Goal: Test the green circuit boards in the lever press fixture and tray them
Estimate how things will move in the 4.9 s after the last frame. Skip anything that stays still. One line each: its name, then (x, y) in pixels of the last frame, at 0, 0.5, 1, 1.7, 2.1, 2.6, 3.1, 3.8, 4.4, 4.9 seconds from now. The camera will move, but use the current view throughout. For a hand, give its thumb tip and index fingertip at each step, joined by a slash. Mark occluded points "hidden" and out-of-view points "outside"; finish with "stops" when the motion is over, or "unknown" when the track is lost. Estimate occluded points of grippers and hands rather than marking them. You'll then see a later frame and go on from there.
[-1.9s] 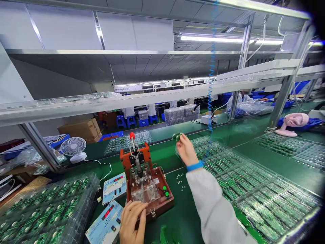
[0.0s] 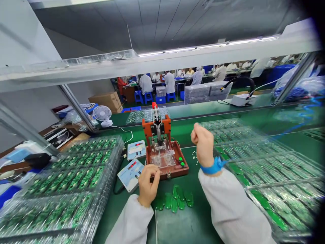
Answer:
red-handled press lever: (154, 106) (154, 106) (154, 106) (154, 106) (154, 106) (154, 106) (153, 102) (159, 136) stops
green circuit board: (154, 203) (154, 203) (155, 202) (158, 162) stops
green circuit board: (189, 199) (189, 199) (189, 198) (168, 161) stops
left hand: (156, 171)/(157, 177) (155, 203)/(156, 200) (155, 207)/(155, 202) (157, 165)/(158, 164) (157, 165)/(158, 163) (175, 185)/(179, 180) (180, 192)/(183, 185) (181, 192)/(183, 186) (179, 186)/(177, 188) (163, 172)/(162, 182)
right hand: (196, 123)/(196, 139) (187, 195)/(185, 190) (188, 205)/(185, 195) (168, 164)/(167, 159) (168, 164)/(167, 161) (175, 148)/(173, 150) (153, 87)/(151, 95) (163, 141)/(152, 136) (164, 149)/(156, 139) (163, 148)/(156, 138)

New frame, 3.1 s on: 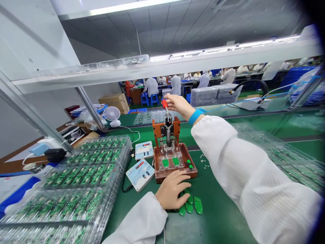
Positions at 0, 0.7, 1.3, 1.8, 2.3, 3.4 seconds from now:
red-handled press lever: (164, 104) (171, 136) stops
left hand: (188, 194)/(192, 188) (190, 194)/(192, 188) (188, 188)/(185, 190) (172, 173)/(171, 183) (147, 175)/(147, 154) (145, 175)/(144, 152)
right hand: (165, 89)/(162, 96) (175, 141)/(165, 135) (175, 149)/(168, 139) stops

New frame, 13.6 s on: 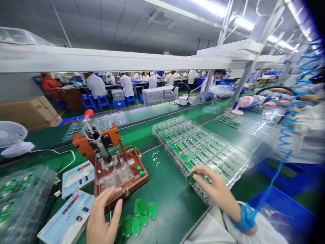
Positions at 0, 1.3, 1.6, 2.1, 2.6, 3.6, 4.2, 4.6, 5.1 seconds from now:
green circuit board: (193, 178) (209, 174) hidden hidden hidden hidden hidden hidden hidden
green circuit board: (120, 232) (120, 232) (120, 232) (120, 232) (120, 233) (109, 187) stops
green circuit board: (152, 210) (152, 210) (152, 210) (154, 212) (127, 174) (125, 176) stops
left hand: (119, 202)/(115, 190) (118, 203)/(120, 195) (110, 219)/(113, 217) outside/(119, 239) outside/(121, 238) (112, 194)/(109, 190) (111, 188)/(111, 186) (134, 202)/(137, 200) (138, 204)/(141, 204)
right hand: (194, 178)/(191, 176) (204, 170)/(209, 174) (161, 214)/(161, 212) (156, 219)/(155, 214) (126, 180)/(124, 176) (126, 181)/(124, 179) (126, 181)/(124, 180) (129, 173)/(126, 172) (98, 108)/(100, 110)

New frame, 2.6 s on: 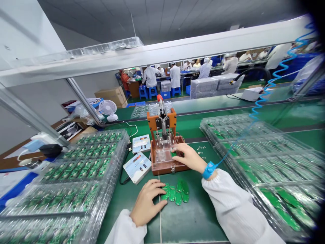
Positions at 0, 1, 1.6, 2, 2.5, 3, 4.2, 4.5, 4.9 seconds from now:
red-handled press lever: (159, 98) (159, 98) (159, 98) (159, 98) (159, 98) (159, 116) (165, 131) (166, 129) (167, 128)
green circuit board: (165, 192) (161, 157) stops
left hand: (164, 201)/(165, 195) (163, 162)/(162, 159) (163, 158)/(163, 157) (181, 176)/(183, 176) (183, 180)/(185, 181) (184, 180)/(185, 180) (178, 177)/(177, 182) (144, 152)/(147, 150) (145, 168)/(144, 147)
right hand: (173, 157)/(172, 153) (174, 158)/(172, 156) (174, 158)/(172, 156) (178, 152)/(175, 151) (165, 92)/(164, 94) (164, 117)/(154, 106) (168, 142)/(161, 132) stops

